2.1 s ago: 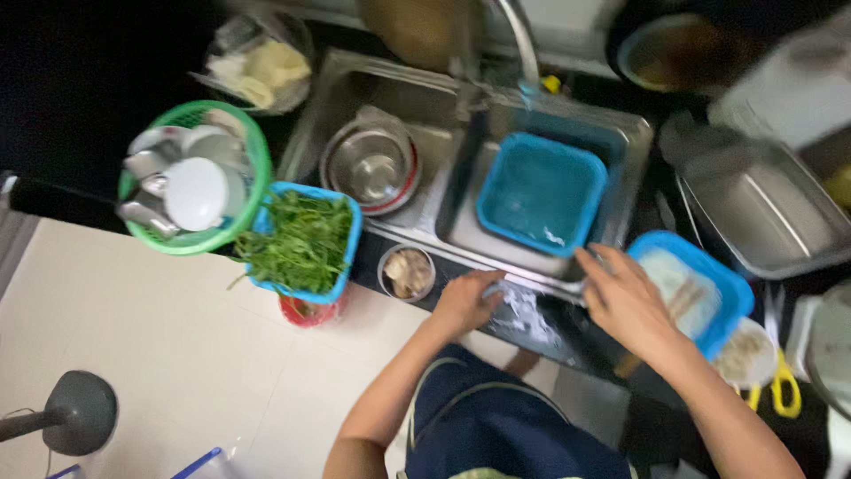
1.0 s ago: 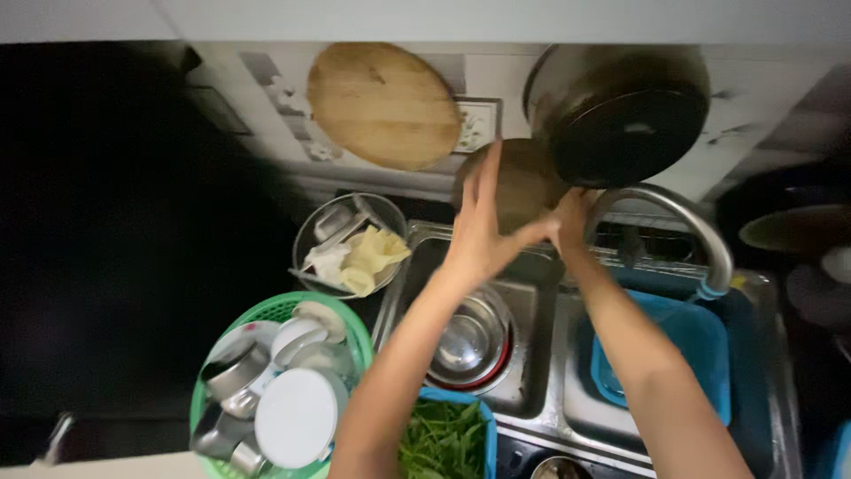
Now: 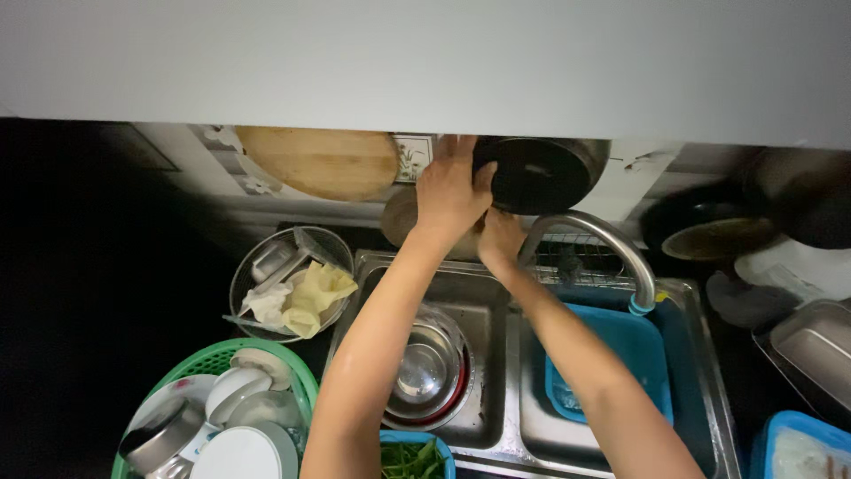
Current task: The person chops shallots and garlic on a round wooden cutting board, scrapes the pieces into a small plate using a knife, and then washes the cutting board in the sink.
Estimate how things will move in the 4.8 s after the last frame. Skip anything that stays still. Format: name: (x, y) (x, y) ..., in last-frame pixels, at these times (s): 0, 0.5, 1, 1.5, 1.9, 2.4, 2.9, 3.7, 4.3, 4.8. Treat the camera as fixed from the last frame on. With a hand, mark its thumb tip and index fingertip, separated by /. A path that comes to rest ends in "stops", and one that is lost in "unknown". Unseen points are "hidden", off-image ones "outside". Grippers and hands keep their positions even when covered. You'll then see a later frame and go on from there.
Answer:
dark round wooden cutting board: (428, 221) (452, 251) (422, 277) (614, 450) outside outside outside outside stops
metal pot with blackened bottom: (539, 170) (539, 159) (500, 116) stops
left hand: (492, 167)/(474, 121) (503, 171)/(464, 111) (381, 397)/(366, 350) outside outside outside outside (588, 395)/(586, 371) (579, 391)/(583, 369) (600, 446)/(596, 428)
right hand: (476, 221)/(484, 206) (447, 254)/(447, 216) (436, 285)/(448, 270) outside outside outside outside (632, 394)/(630, 381) (626, 416)/(627, 401) outside/(665, 467)

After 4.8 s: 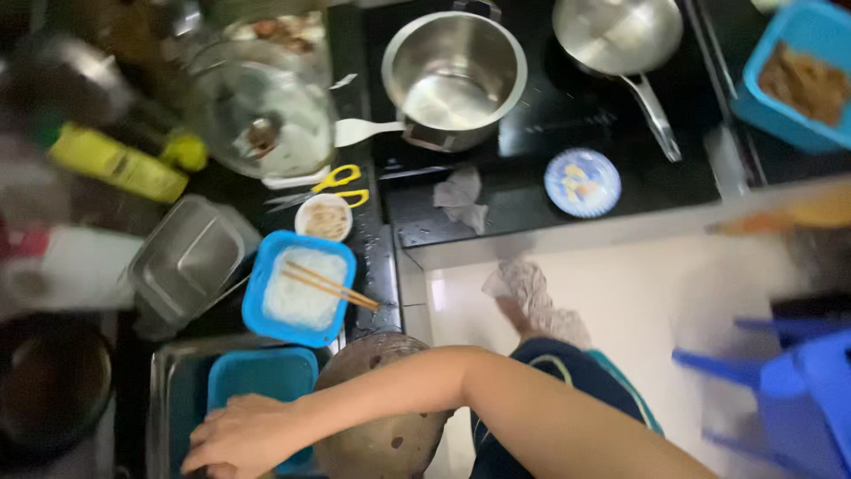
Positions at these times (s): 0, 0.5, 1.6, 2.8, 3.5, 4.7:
large knife with wooden handle: hidden hidden hidden outside hidden (201, 293)
left hand: (284, 417)/(276, 416) (285, 413)/(274, 413) (432, 291)/(434, 273) (301, 389)/(292, 410) (330, 410)/(298, 447) (309, 431)/(296, 439)
right hand: (230, 472)/(205, 463) (485, 262)/(478, 250) (454, 289)/(437, 284) outside outside (271, 221)/(232, 208)

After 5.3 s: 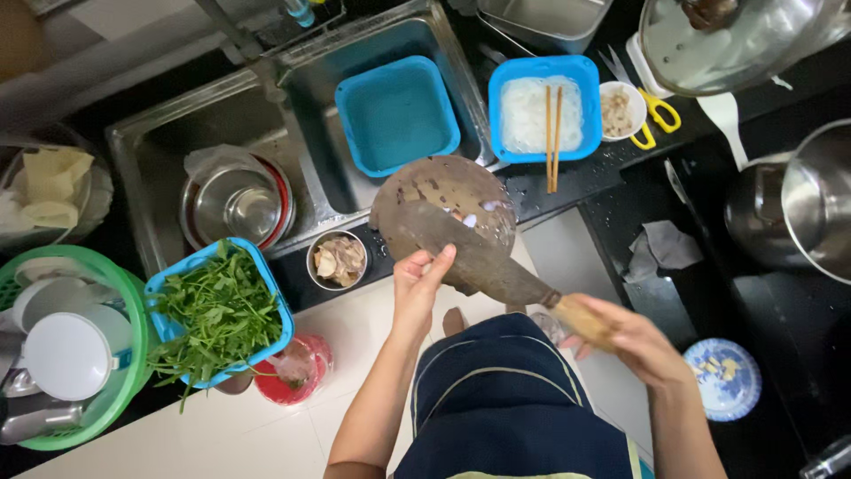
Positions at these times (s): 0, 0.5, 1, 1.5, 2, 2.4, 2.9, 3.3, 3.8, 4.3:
large knife with wooden handle: (512, 279) (601, 288) (763, 403) (820, 412) (535, 259) (493, 246) (502, 235) (495, 237) (528, 265) (641, 304)
left hand: (451, 251)/(446, 272) (507, 291)/(516, 270) (728, 411)/(732, 402) (746, 393)/(755, 379) (471, 257)/(461, 243) (489, 162)/(458, 133) (508, 175)/(486, 141) (466, 171)/(443, 146) (468, 240)/(478, 224) (638, 326)/(646, 315)
right hand: (605, 341)/(572, 302) (607, 334)/(604, 346) (751, 465)/(769, 436) (792, 455)/(814, 432) (557, 297)/(549, 269) (496, 271)/(487, 249) (500, 270)/(497, 247) (510, 264)/(502, 246) (532, 292)/(529, 264) (646, 364)/(677, 322)

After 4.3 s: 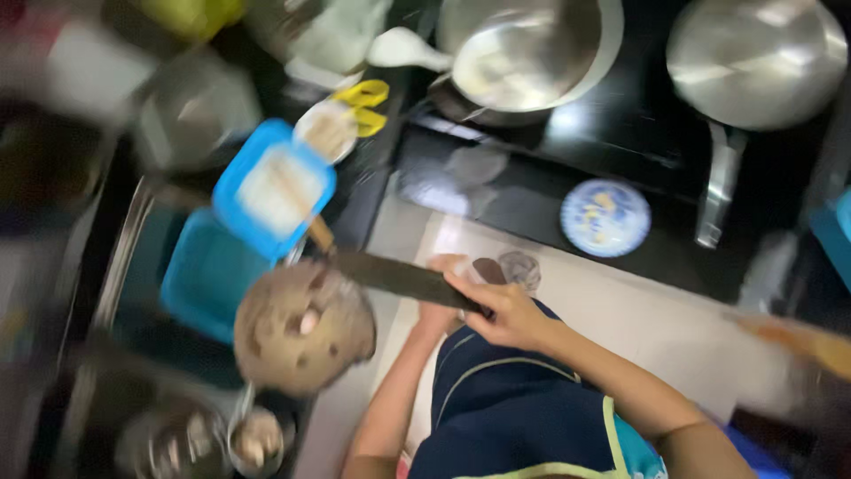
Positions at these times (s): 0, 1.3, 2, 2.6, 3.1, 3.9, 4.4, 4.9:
large knife with wooden handle: (419, 285) (398, 310) (343, 310) (357, 302) (341, 307) (355, 306) (368, 315) (355, 307)
left hand: (467, 271)/(462, 259) (323, 319)/(311, 319) (304, 339)/(262, 336) (324, 255)/(283, 249) (227, 323)/(191, 340) (315, 258)/(271, 257) (321, 324)/(303, 329) (323, 320)/(312, 316)
right hand: (469, 314)/(447, 274) (439, 327)/(418, 293) (378, 322)/(359, 305) (376, 316)/(361, 302) (374, 321)/(357, 308) (377, 321)/(360, 309) (386, 330)/(370, 310) (399, 318)/(385, 302)

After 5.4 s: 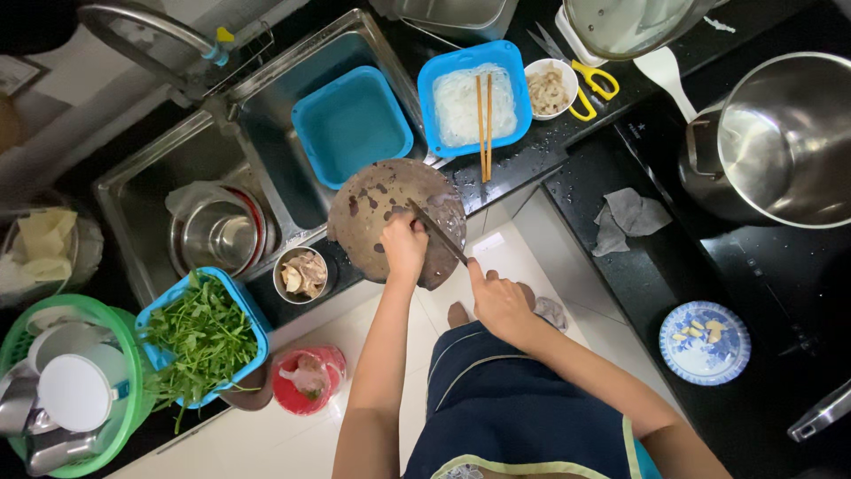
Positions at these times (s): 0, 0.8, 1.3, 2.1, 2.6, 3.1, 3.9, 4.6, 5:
large knife with wooden handle: (445, 239) (445, 243) (439, 235) (435, 231) (434, 236) (433, 235) (435, 231) (428, 225) (435, 236)
right hand: (482, 294)/(473, 258) (479, 294)/(476, 270) (470, 279)/(468, 261) (467, 281)/(463, 264) (468, 279)/(462, 261) (469, 284)/(462, 262) (468, 287)/(459, 262) stops

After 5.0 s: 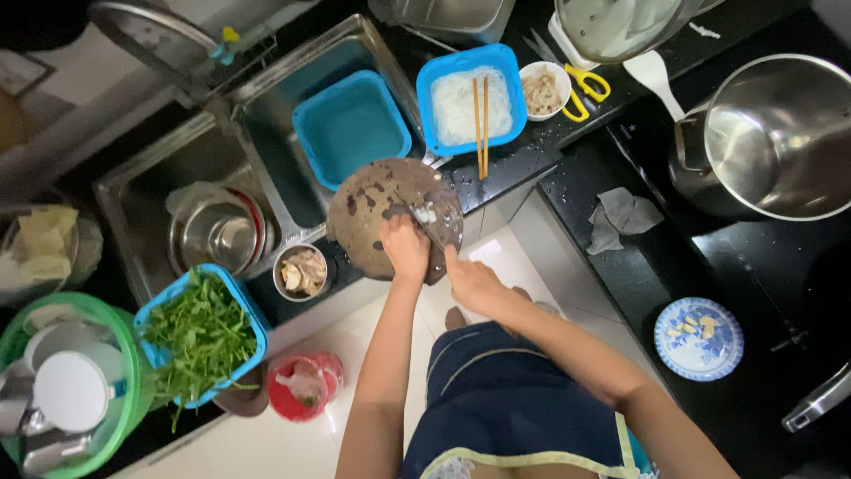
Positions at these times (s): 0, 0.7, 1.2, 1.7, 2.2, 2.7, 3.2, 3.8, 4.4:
large knife with wooden handle: (432, 236) (435, 237) (430, 243) (432, 249) (427, 247) (422, 250) (421, 243) (416, 244) (411, 241)
peeled shallot: (415, 224) (404, 221) (399, 234) stops
left hand: (414, 232)/(411, 227) (400, 225)/(399, 216) (395, 240)/(394, 228) (400, 233)/(398, 227) (401, 240)/(400, 236) stops

